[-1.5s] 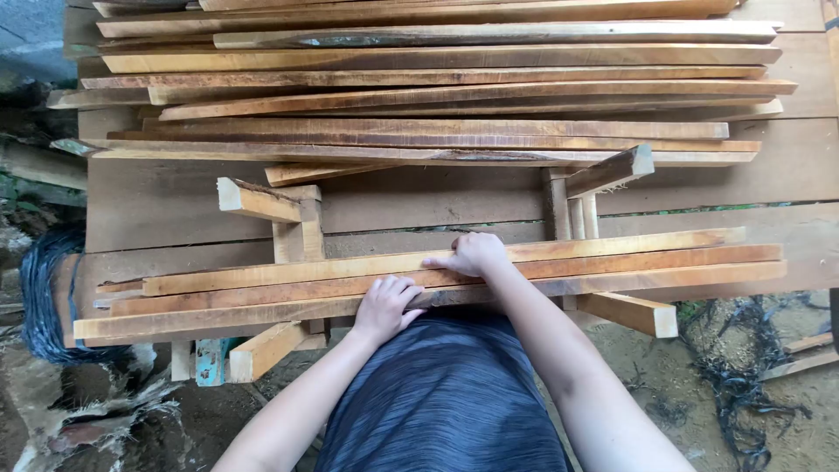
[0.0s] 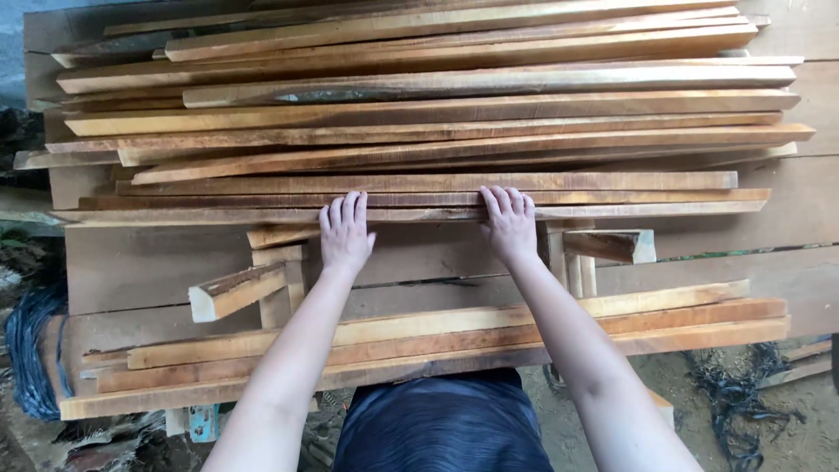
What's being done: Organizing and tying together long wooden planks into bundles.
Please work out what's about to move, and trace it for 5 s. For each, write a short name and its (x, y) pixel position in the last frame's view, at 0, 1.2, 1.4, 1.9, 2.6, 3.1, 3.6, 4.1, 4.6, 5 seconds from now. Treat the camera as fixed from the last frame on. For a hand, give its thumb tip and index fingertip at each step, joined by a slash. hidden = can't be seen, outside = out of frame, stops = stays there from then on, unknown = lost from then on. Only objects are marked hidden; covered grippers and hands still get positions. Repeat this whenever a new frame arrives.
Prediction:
pale slightly bowed wooden plank: (426, 199) (418, 285) (406, 331) (427, 354) (428, 368) (429, 364) (437, 360) (434, 347) (428, 340) (425, 337)
left hand: (371, 237)/(363, 194) (359, 294)/(343, 274) (334, 339)/(322, 322) (380, 367)/(377, 343) (387, 388)/(379, 355) (387, 386)/(382, 356) (388, 386)/(383, 360) (383, 355)/(382, 336) (383, 352)/(380, 328) (380, 349)/(380, 325)
right hand: (485, 228)/(483, 187) (469, 282)/(503, 249) (452, 324)/(489, 289) (461, 360)/(484, 340) (466, 372)/(477, 350) (465, 376)/(472, 347) (471, 374)/(478, 352) (460, 358)/(468, 340) (457, 353)/(458, 328) (456, 348)/(456, 324)

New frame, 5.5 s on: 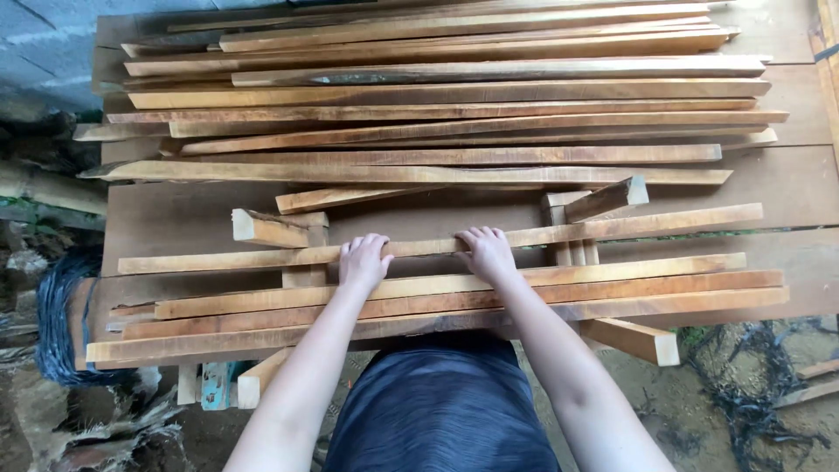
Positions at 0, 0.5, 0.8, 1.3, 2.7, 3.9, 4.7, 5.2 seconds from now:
pointed wooden plank with bark edge: (410, 174) (410, 174) (416, 177) (435, 186) (426, 210) stops
tan saw-marked wooden plank: (439, 156) (439, 156) (439, 156) (439, 156) (452, 155) (438, 304) (441, 308) (440, 311)
left hand: (389, 260)/(387, 241) (400, 228)/(391, 206) (387, 196)/(377, 165) (382, 201)/(377, 179) (393, 166)/(384, 147) (400, 313)/(394, 298) (412, 333)/(401, 302) (414, 333)/(403, 307)
right hand: (458, 255)/(458, 235) (463, 198)/(475, 169) (473, 192)/(475, 169) (478, 193)/(481, 177) (497, 166)/(501, 139) (496, 306)/(500, 287) (465, 320)/(472, 295) (463, 324)/(475, 305)

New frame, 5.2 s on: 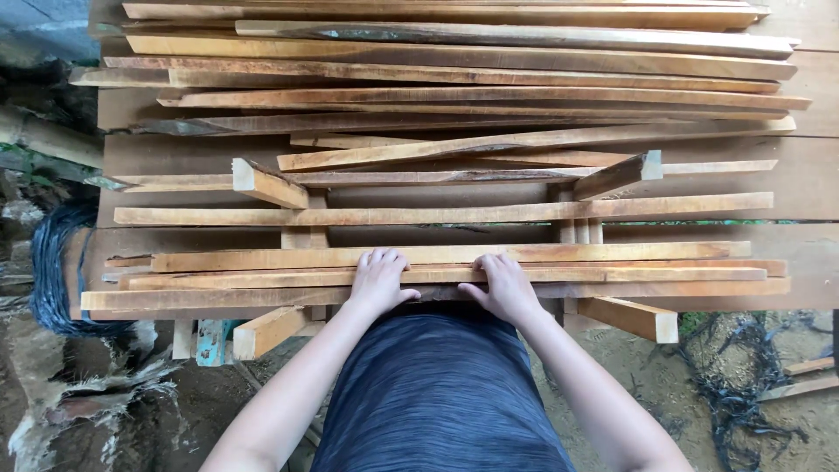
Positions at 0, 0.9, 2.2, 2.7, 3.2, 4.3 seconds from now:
left hand: (415, 297)/(405, 271) (414, 295)/(409, 266) (419, 305)/(416, 263) (420, 306)/(417, 264) (409, 305)/(420, 275) (426, 305)/(433, 281)
right hand: (466, 289)/(478, 271) (463, 285)/(463, 263) (465, 284)/(468, 270) (451, 279)/(454, 261) (446, 294)/(453, 261) (468, 303)/(468, 283)

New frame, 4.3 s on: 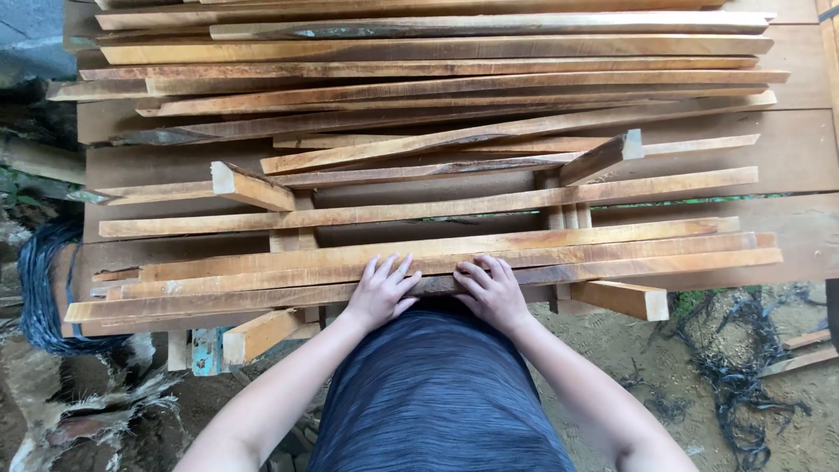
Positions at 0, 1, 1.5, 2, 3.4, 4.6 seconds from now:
tan saw-marked wooden plank: (438, 265) (432, 280) stops
wooden plank with dark stain: (426, 285) (429, 255) (428, 269) (418, 247) stops
left hand: (414, 299)/(419, 273) (403, 287)/(399, 259) (399, 293)/(401, 266) (407, 271)/(405, 258) (409, 298)/(411, 272) (415, 295)/(418, 271)
right hand: (456, 294)/(454, 273) (470, 282)/(478, 260) (469, 291)/(473, 267) (453, 262)/(453, 239) (474, 292)/(484, 272) (463, 292)/(461, 265)

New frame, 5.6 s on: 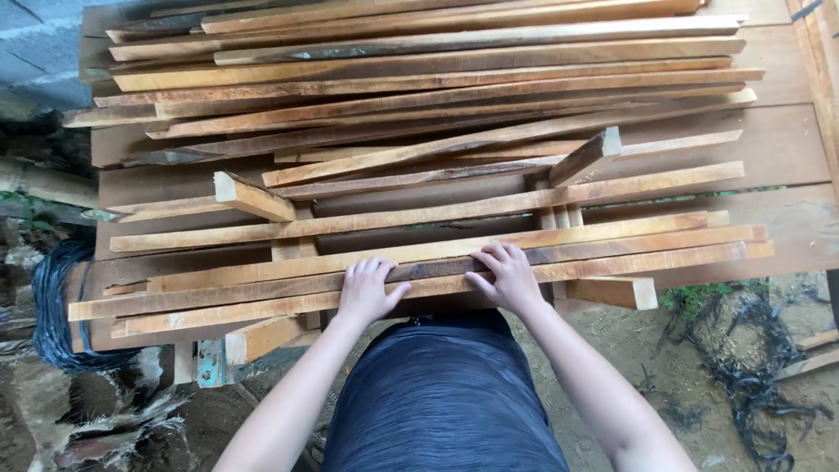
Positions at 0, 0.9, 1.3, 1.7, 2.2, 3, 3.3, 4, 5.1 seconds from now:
pale slightly bowed wooden plank: (427, 212) (427, 212) (427, 212) (427, 212) (427, 212) (432, 250) stops
wooden plank with dark stain: (417, 270) (429, 270) (432, 273) (428, 273) (429, 272) (433, 266) stops
left hand: (406, 289)/(395, 268) (421, 302)/(401, 267) (411, 308)/(400, 271) (429, 303)/(423, 265) (440, 300)/(423, 266) (399, 255)/(396, 239) (411, 275)/(397, 246) (434, 299)/(413, 245) (436, 285)/(416, 246)
right hand: (466, 276)/(472, 256) (464, 283)/(476, 256) (467, 288)/(477, 254) (434, 254)/(454, 252) (436, 251)/(444, 239) (457, 246)/(457, 230) (459, 259)/(457, 239) stops

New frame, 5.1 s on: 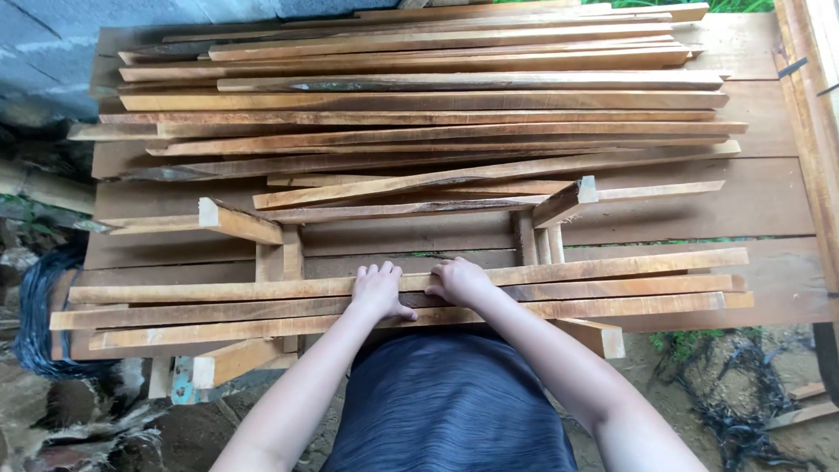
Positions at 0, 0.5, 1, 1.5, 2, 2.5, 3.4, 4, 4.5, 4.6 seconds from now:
pale slightly bowed wooden plank: (414, 282) (413, 282) (418, 283) (421, 283) (422, 282) (419, 283) (423, 285) (430, 286) (438, 283) (439, 286)
left hand: (412, 318)/(396, 278) (411, 322)/(396, 277) (408, 320)/(398, 276) (408, 317)/(397, 277) (407, 318)/(397, 276) (406, 315)/(401, 275) (396, 332)/(395, 276) (395, 334)/(398, 277) (406, 335)/(401, 276) (424, 330)/(404, 277)
right hand: (433, 290)/(439, 276) (431, 284)/(437, 272) (432, 292)/(435, 270) (431, 291)/(437, 276) (430, 289)/(436, 273) (431, 292)/(437, 282) (408, 300)/(430, 285) (403, 313)/(427, 287) (418, 279)/(420, 269) (450, 290)/(448, 288)

